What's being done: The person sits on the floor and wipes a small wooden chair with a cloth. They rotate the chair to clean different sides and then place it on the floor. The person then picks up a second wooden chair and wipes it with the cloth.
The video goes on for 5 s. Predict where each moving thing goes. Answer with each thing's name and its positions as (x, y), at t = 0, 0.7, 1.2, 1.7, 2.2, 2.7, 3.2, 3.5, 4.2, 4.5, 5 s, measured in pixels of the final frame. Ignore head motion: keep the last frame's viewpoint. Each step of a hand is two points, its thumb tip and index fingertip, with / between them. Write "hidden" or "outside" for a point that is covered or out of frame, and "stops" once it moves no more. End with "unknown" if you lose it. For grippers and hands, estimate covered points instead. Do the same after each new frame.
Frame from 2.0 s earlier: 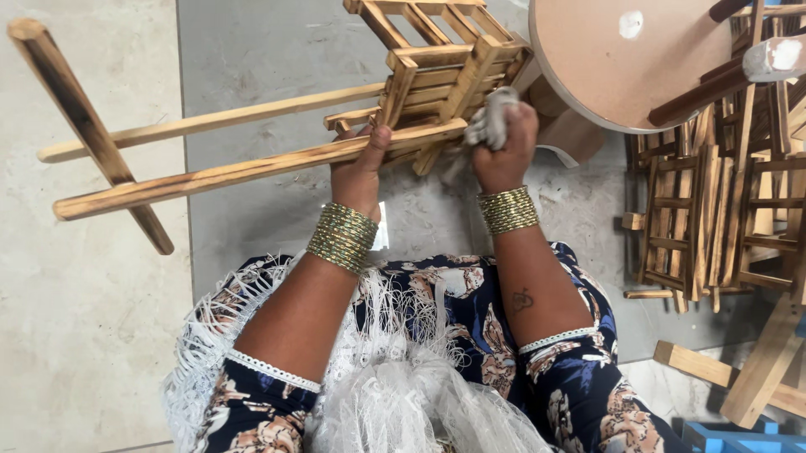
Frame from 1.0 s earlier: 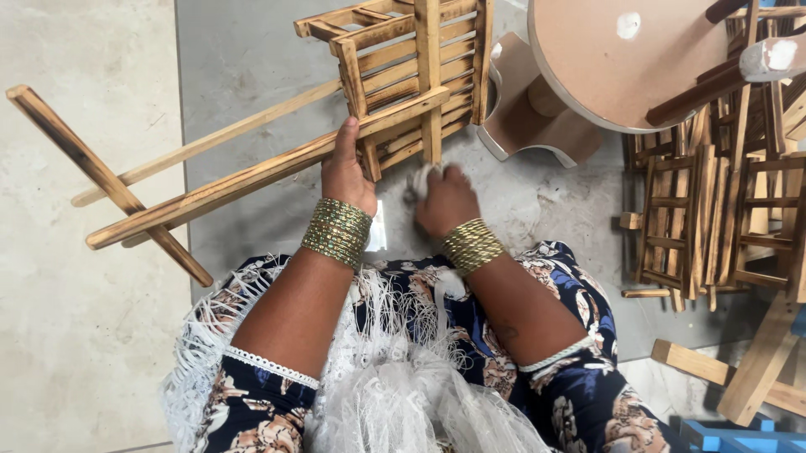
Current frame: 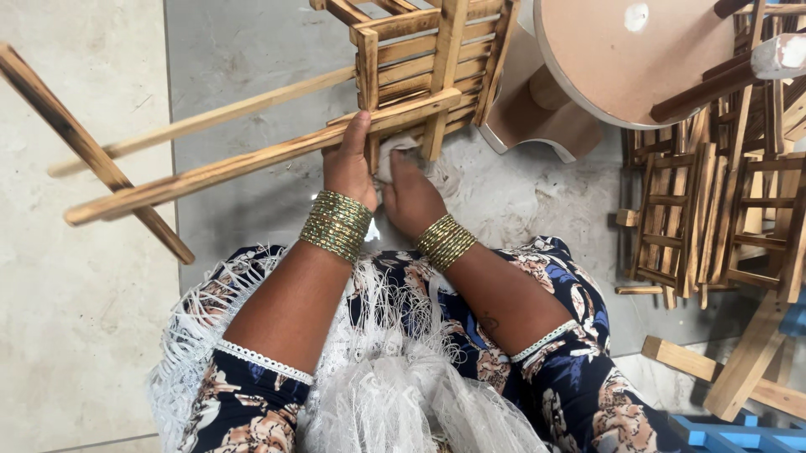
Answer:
small slatted wooden chair-like cart with long poles: (397, 73) (404, 78) (428, 89) (436, 100) (417, 98) (441, 91) (447, 93) (450, 94) (446, 104) (431, 101) (417, 92)
grey-white wiping cloth: (395, 154) (413, 164) (446, 124) (434, 143) (448, 114) (472, 131) (436, 144) (324, 140) (411, 160) (466, 135) (436, 133)
left hand: (362, 115)/(355, 111) (372, 118)/(368, 112) (395, 131)/(378, 113) (404, 135)/(382, 108) (419, 144)/(395, 107) (369, 147)/(378, 86) (316, 105)/(381, 85) (340, 104)/(383, 87) (317, 114)/(364, 93) (310, 117)/(329, 91) (221, 121)/(252, 88)
right hand: (387, 183)/(396, 146) (432, 178)/(431, 139) (456, 147)/(458, 109) (448, 130)/(456, 117) (450, 145)/(457, 114) (482, 152)/(484, 128) (452, 163)/(446, 139) (332, 167)/(317, 127) (443, 176)/(429, 157) (477, 152)/(480, 119) (444, 151)/(443, 115)

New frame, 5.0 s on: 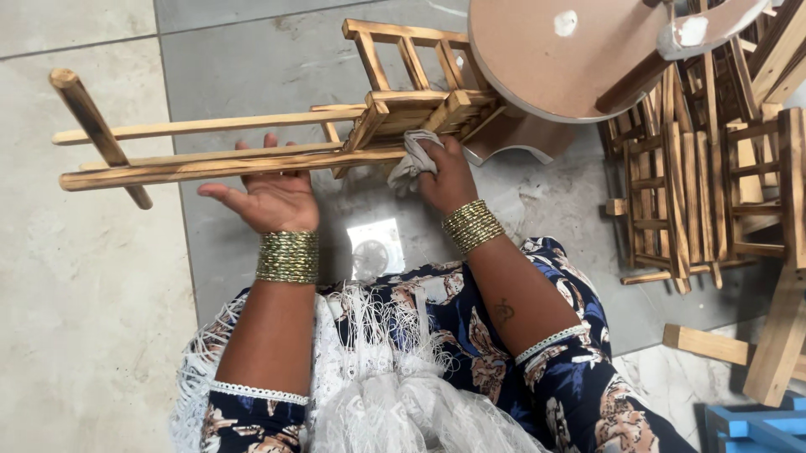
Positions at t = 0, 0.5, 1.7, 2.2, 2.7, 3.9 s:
small slatted wooden chair-like cart with long poles: (390, 123) (361, 137) (346, 145) (342, 149) (342, 152) (355, 143)
grey-white wiping cloth: (414, 157) (410, 178) (426, 177) (456, 157) (440, 171) (447, 166)
left hand: (218, 179)/(244, 146) (260, 161)/(272, 162) (240, 160)/(252, 136) (230, 162)/(247, 145) (232, 160)/(252, 147) (329, 150)/(290, 138)
right hand: (426, 172)/(418, 140) (428, 181)/(416, 160) (438, 178)/(444, 149) (507, 137)/(496, 125) (458, 152)/(444, 146) (434, 191)/(437, 164)

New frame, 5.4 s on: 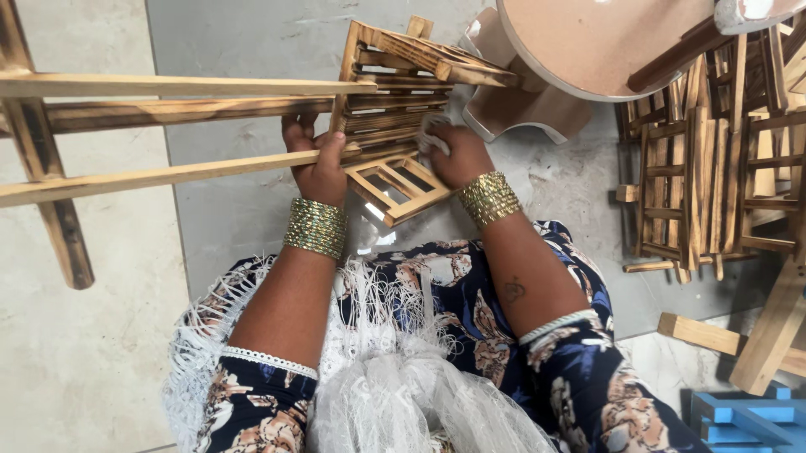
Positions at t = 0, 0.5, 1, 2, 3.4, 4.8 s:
small slatted wooden chair-like cart with long poles: (371, 120) (367, 118) (370, 108) (385, 125) (378, 114) (353, 119)
grey-white wiping cloth: (432, 131) (414, 130) (388, 137) (426, 105) (504, 83) (432, 119)
left hand: (336, 137)/(294, 101) (335, 137)/(290, 101) (345, 139)/(319, 103) (358, 157)/(336, 101) (340, 142)/(315, 109) (300, 133)/(282, 92)
right hand: (426, 148)/(424, 127) (417, 154)/(406, 125) (397, 169)/(382, 150) (424, 141)/(418, 117) (523, 90)/(535, 52) (428, 133)/(433, 114)

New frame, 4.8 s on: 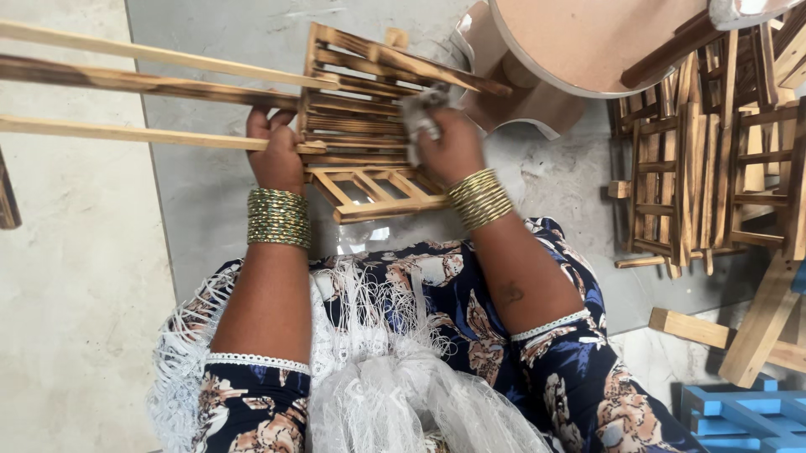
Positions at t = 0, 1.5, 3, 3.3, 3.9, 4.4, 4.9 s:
small slatted wooden chair-like cart with long poles: (343, 116) (354, 93) (363, 103) (362, 110) (365, 113) (359, 111) (354, 119)
grey-white wiping cloth: (423, 116) (380, 135) (391, 144) (437, 153) (438, 159) (433, 114) (337, 73)
left hand: (288, 130)/(270, 88) (317, 123)/(295, 83) (325, 123)/(307, 90) (317, 122)/(302, 91) (318, 133)/(300, 93) (318, 124)/(301, 94) (332, 118)/(313, 92)
right hand: (420, 130)/(425, 110) (412, 146)/(395, 132) (423, 152)/(400, 139) (447, 158)/(433, 148) (460, 171)/(449, 151) (441, 134)/(432, 113) (374, 99)/(337, 68)

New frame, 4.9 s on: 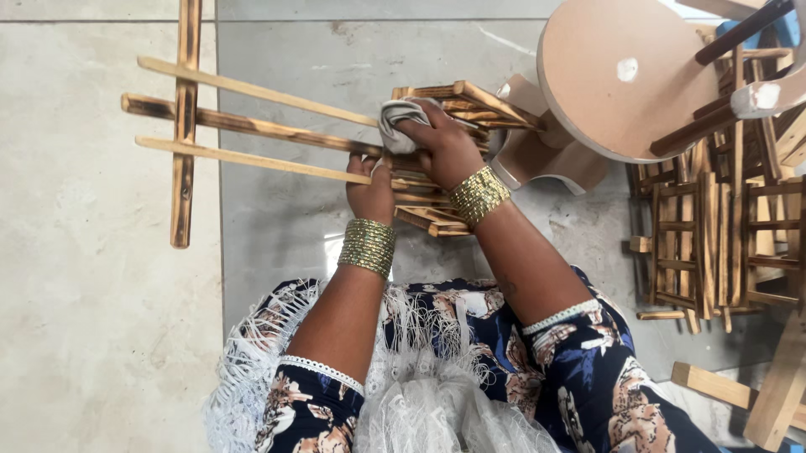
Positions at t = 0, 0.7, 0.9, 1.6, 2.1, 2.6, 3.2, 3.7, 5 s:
small slatted wooden chair-like cart with long poles: (401, 164) (423, 159) (415, 154) (402, 155) (398, 160) (397, 160) (403, 161) (393, 159) (416, 168)
grey-white wiping cloth: (399, 125) (498, 193) (452, 221) (477, 175) (458, 195) (464, 190) (450, 198) (457, 208) (471, 200)
left hand: (383, 162)/(367, 138) (385, 162)/(371, 136) (377, 160)/(361, 141) (373, 156)/(370, 157) (359, 164)/(371, 161) (384, 171)/(381, 173) (391, 177)/(400, 181) (372, 163)/(382, 169) (383, 164)/(393, 180)
right hand: (427, 148)/(400, 120) (511, 215)/(498, 189) (463, 258)/(454, 225) (472, 213)/(473, 196) (462, 222)/(454, 205) (457, 213)/(456, 179) (446, 231)/(442, 197) (481, 220)/(471, 202) (480, 220)/(464, 202)

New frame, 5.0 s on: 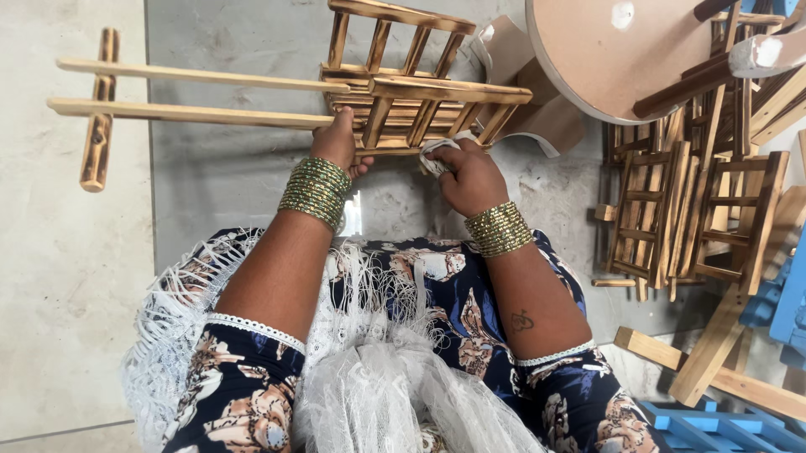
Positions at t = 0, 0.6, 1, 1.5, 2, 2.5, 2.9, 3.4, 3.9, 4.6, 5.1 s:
small slatted wooden chair-like cart with long poles: (384, 113) (381, 113) (381, 113) (381, 116) (383, 114) (418, 83) (394, 82) (399, 96) (392, 99) stops
grey-white wiping cloth: (441, 154) (443, 143) (504, 137) (509, 145) (482, 164) (457, 143) (449, 161) (441, 179) (446, 157) (444, 170) (420, 197)
left hand: (347, 105)/(358, 126) (341, 107)/(356, 127) (339, 106)/(355, 125) (340, 108)/(352, 127) (319, 92)/(326, 97) (380, 116)/(359, 102) (379, 125)/(390, 134) (403, 135)/(378, 141) (387, 147)/(378, 152) (381, 145)/(371, 150) (377, 141)/(371, 144)
right hand: (448, 176)/(433, 155) (441, 180)/(424, 158) (504, 153)/(499, 137) (503, 162)/(503, 145) (484, 149)/(498, 135) (465, 149)/(486, 136) (404, 183)/(429, 143) (441, 178)/(441, 152) (447, 165)/(449, 145) (437, 186)/(432, 153) (429, 230)/(422, 217)

